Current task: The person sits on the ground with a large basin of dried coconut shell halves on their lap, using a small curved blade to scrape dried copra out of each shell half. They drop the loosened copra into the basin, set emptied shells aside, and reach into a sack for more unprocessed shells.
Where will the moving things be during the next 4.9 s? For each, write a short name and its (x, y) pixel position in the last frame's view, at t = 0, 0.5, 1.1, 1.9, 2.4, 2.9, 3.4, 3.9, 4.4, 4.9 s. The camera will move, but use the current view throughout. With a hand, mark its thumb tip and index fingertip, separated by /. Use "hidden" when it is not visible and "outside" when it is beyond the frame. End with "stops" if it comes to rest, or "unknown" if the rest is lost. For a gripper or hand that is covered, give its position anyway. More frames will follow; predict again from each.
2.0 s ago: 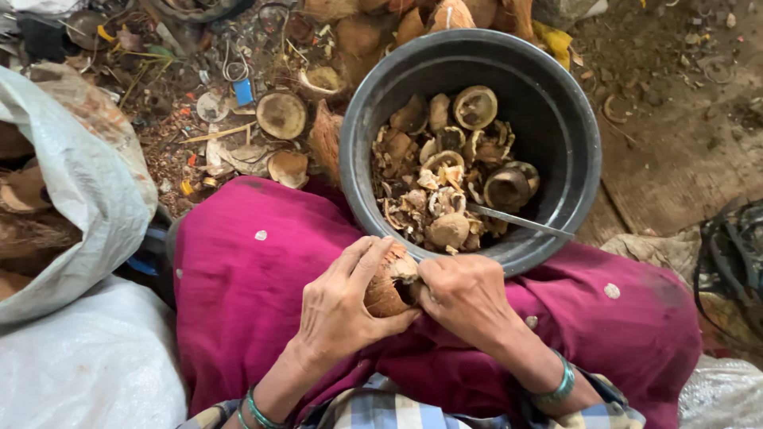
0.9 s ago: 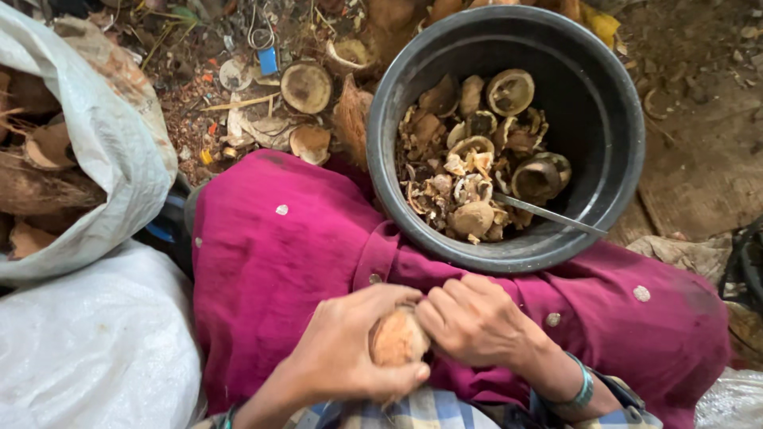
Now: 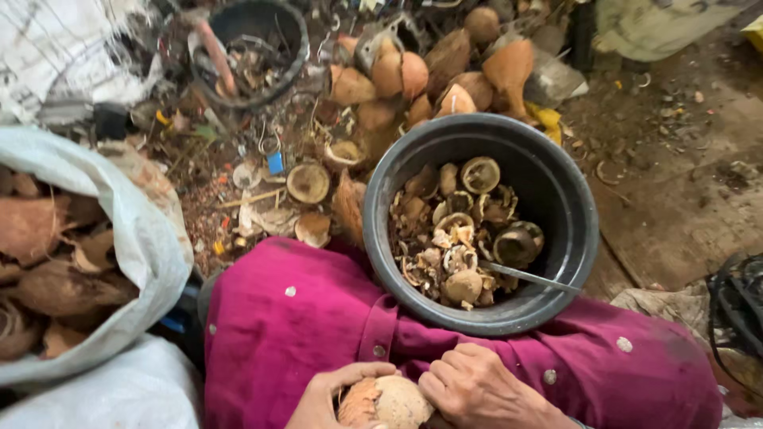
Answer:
brown fibrous coconut shell: (384, 405) (388, 387) (333, 366) (350, 325) outside hidden hidden hidden hidden hidden
large broken copra cup: hidden hidden (405, 297) (491, 215) stops
black plastic basin: (480, 224) (480, 224) (480, 224) (480, 224) (480, 224) (480, 224) (485, 222) (498, 230) (487, 235) (475, 228)
small dark copra piece: hidden hidden hidden hidden (391, 125) (391, 125) (391, 125) (391, 125) (394, 119) (363, 104)
left hand: (383, 427)/(392, 372) (402, 397)/(384, 307) (346, 351)/(354, 313) (390, 362)/(331, 333) outside outside (4, 223)/outside (374, 150)/(365, 127) (403, 112)/(404, 117) (363, 99)/(348, 89)
right hand: (433, 393)/(441, 388) (415, 365)/(414, 351) (484, 309)/(495, 296) (505, 258)/(520, 226) (512, 255)/(522, 226) (504, 261)/(515, 233) (573, 235)/(611, 210) (606, 240)/(643, 215) (604, 252)/(641, 228) (590, 250)/(626, 226)

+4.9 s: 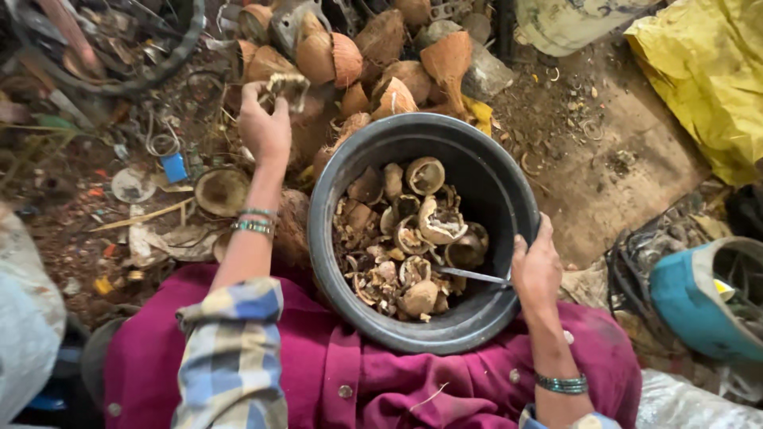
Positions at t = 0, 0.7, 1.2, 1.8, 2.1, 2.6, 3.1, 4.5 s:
black plastic basin: (424, 232) (438, 221) (439, 221) (442, 217) (437, 220) (420, 229) (403, 231) (437, 235)
small dark copra piece: (285, 91) (418, 188) (418, 188) (418, 188) (418, 188) hidden hidden hidden
pointed brown coconut husk: (293, 226) (293, 226) (293, 226) (296, 219) (250, 174) (278, 177) (279, 205) (279, 205)
pale orange coconut shell: (396, 100) (396, 100) (396, 100) (396, 100) (396, 100) (396, 100) (389, 94) (437, 232)
left hand: (284, 84)/(264, 72) (211, 161)/(197, 157) (229, 173)/(222, 157) (329, 201)/(271, 149) (290, 177)/(246, 123) (291, 150)/(284, 138) (393, 85)/(372, 84) (401, 230)/(410, 200)
right hand: (519, 238)/(547, 214) (525, 221)/(549, 198) (529, 219)/(554, 199) (521, 222)/(556, 198) (516, 226)/(553, 202) (500, 232)/(540, 209) (485, 233)/(523, 211) (441, 240)/(408, 235)

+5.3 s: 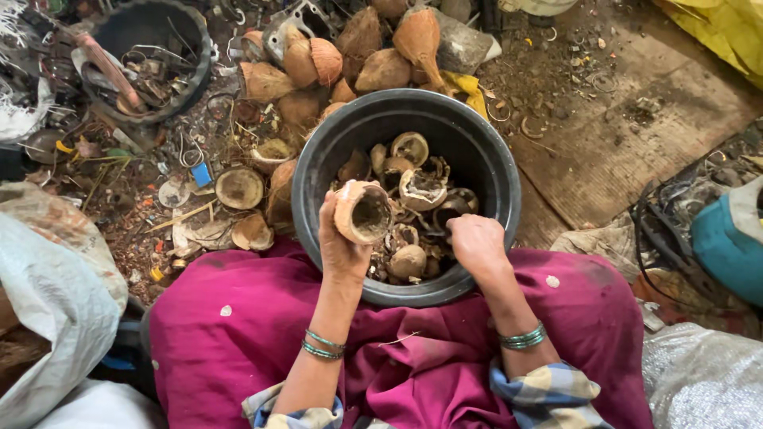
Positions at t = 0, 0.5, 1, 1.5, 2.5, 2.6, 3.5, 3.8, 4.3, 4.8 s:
curved metal blade: (451, 234) (454, 232) (440, 214) (421, 259) (424, 266) (416, 268) (412, 263) (416, 263) (414, 270) (393, 244)
pale orange coconut shell: (361, 211) (355, 195) (350, 211) (360, 227) (377, 238) (373, 235) (356, 227) (360, 229) (379, 239) (356, 224)
left hand: (326, 195)/(351, 184) (323, 196)/(337, 182) (300, 199)/(345, 180) (321, 190)/(351, 195) (347, 191)/(381, 208) (340, 190)/(375, 205) (311, 196)/(347, 197) (314, 195)/(354, 198) (337, 193)/(374, 208) (312, 207)/(351, 195)
right hand: (450, 235)/(451, 230) (466, 240)/(471, 229) (459, 231)/(444, 214) (443, 262)/(432, 250) (450, 268)/(431, 258) (441, 274)/(424, 259) (443, 274)/(424, 257) (443, 273)/(425, 255) (429, 284)/(421, 272) (412, 257)/(405, 248)

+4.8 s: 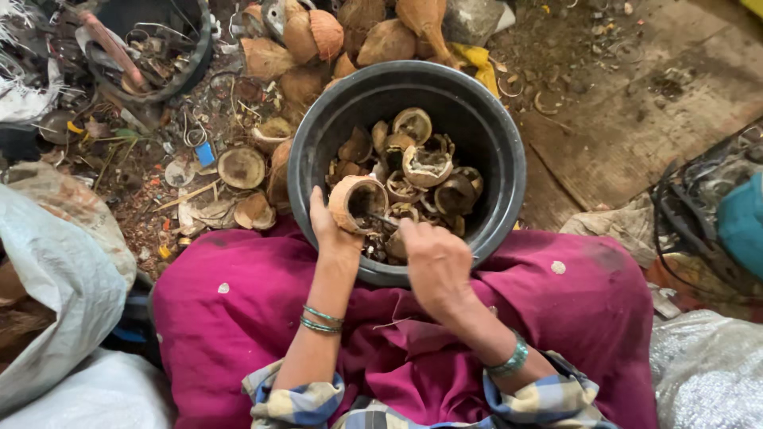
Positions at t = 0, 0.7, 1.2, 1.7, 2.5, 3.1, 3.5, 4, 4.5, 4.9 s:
curved metal blade: (393, 224) (405, 254) (391, 252) (395, 250) (382, 238) (389, 243) (392, 248) (380, 237) (387, 246) (388, 251)
pale orange coconut shell: (358, 204) (368, 224) (366, 222) (375, 227) (356, 207) (356, 212) (363, 217) (360, 210) (362, 215) (361, 221)
left hand: (315, 187)/(355, 175) (333, 176)/(377, 190) (337, 177)/(376, 188) (344, 174)/(387, 197) (298, 185)/(347, 175) (310, 181)/(354, 180) (319, 178)/(364, 183) (310, 182)/(354, 179) (319, 181)/(361, 184) (324, 179)/(366, 188)
right hand: (413, 238)/(406, 228) (438, 263)/(420, 242) (412, 269)/(397, 243) (421, 268)/(408, 245) (398, 246)/(390, 238) (422, 256)/(402, 240) (419, 258)/(404, 241) (391, 241)/(390, 233) (415, 255)/(401, 238) (412, 259)/(397, 244)

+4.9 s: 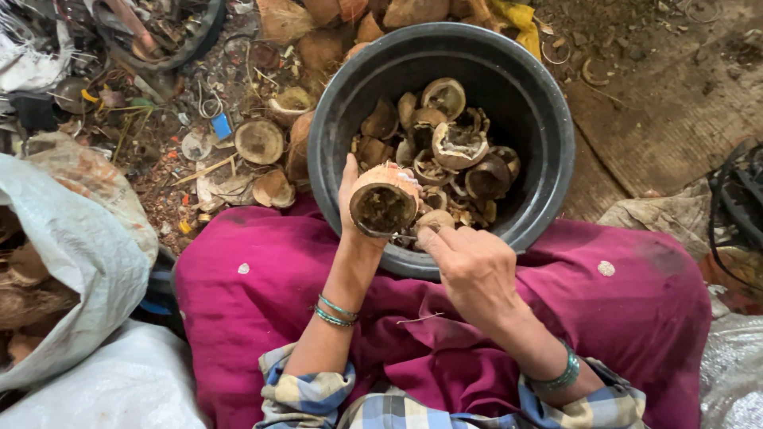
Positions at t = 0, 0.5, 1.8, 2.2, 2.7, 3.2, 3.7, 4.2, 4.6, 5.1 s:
curved metal blade: (412, 238) (399, 225) (397, 217) (402, 211) (434, 223) (414, 245) (410, 216) (429, 200) (436, 195) (402, 233)
pale orange coconut shell: (384, 201) (378, 191) (376, 183) (372, 182) (377, 191) (389, 209) (385, 189) (365, 170) (352, 177) (358, 186)
left hand: (346, 156)/(390, 167) (337, 160)/(379, 158) (330, 157)/(370, 151) (328, 153)/(364, 150) (337, 148)/(382, 153) (354, 155)/(392, 178) (338, 150)/(377, 156) (330, 138)/(348, 142) (315, 138)/(350, 143) (315, 139)/(357, 151)
right hand: (439, 247)/(423, 232) (422, 238)/(415, 228) (412, 229)/(411, 225) (418, 223)/(415, 212) (458, 239)/(442, 224) (433, 261)/(426, 256) (425, 231)/(417, 225) (448, 219)/(445, 218) (465, 217)/(457, 206) (439, 251)/(422, 232)

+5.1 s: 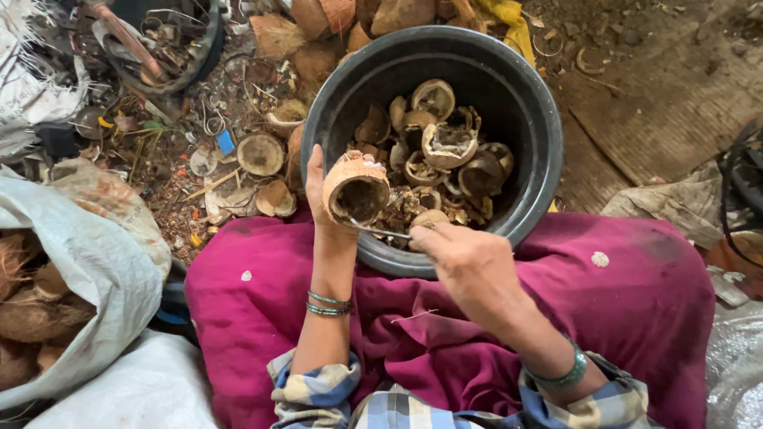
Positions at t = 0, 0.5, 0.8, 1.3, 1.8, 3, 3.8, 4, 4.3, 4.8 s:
curved metal blade: (397, 235) (392, 236) (393, 235) (384, 229) (385, 217) (387, 228) (405, 216) (424, 207) (398, 230) (389, 232)
left hand: (312, 148)/(352, 157) (314, 152)/(355, 157) (313, 154)/(351, 156) (317, 155)/(357, 158) (324, 158)/(357, 155) (317, 156)/(358, 159) (320, 151)/(362, 161) (324, 148)/(365, 157) (322, 152)/(364, 160) (326, 155)/(367, 163)
right hand: (434, 250)/(416, 232) (419, 250)/(401, 229) (423, 250)/(401, 230) (413, 245)/(398, 227) (404, 236)/(399, 217) (411, 240)/(400, 230) (427, 226)/(423, 234) (440, 217)/(439, 211) (423, 247)/(413, 232) (414, 247)/(403, 238)

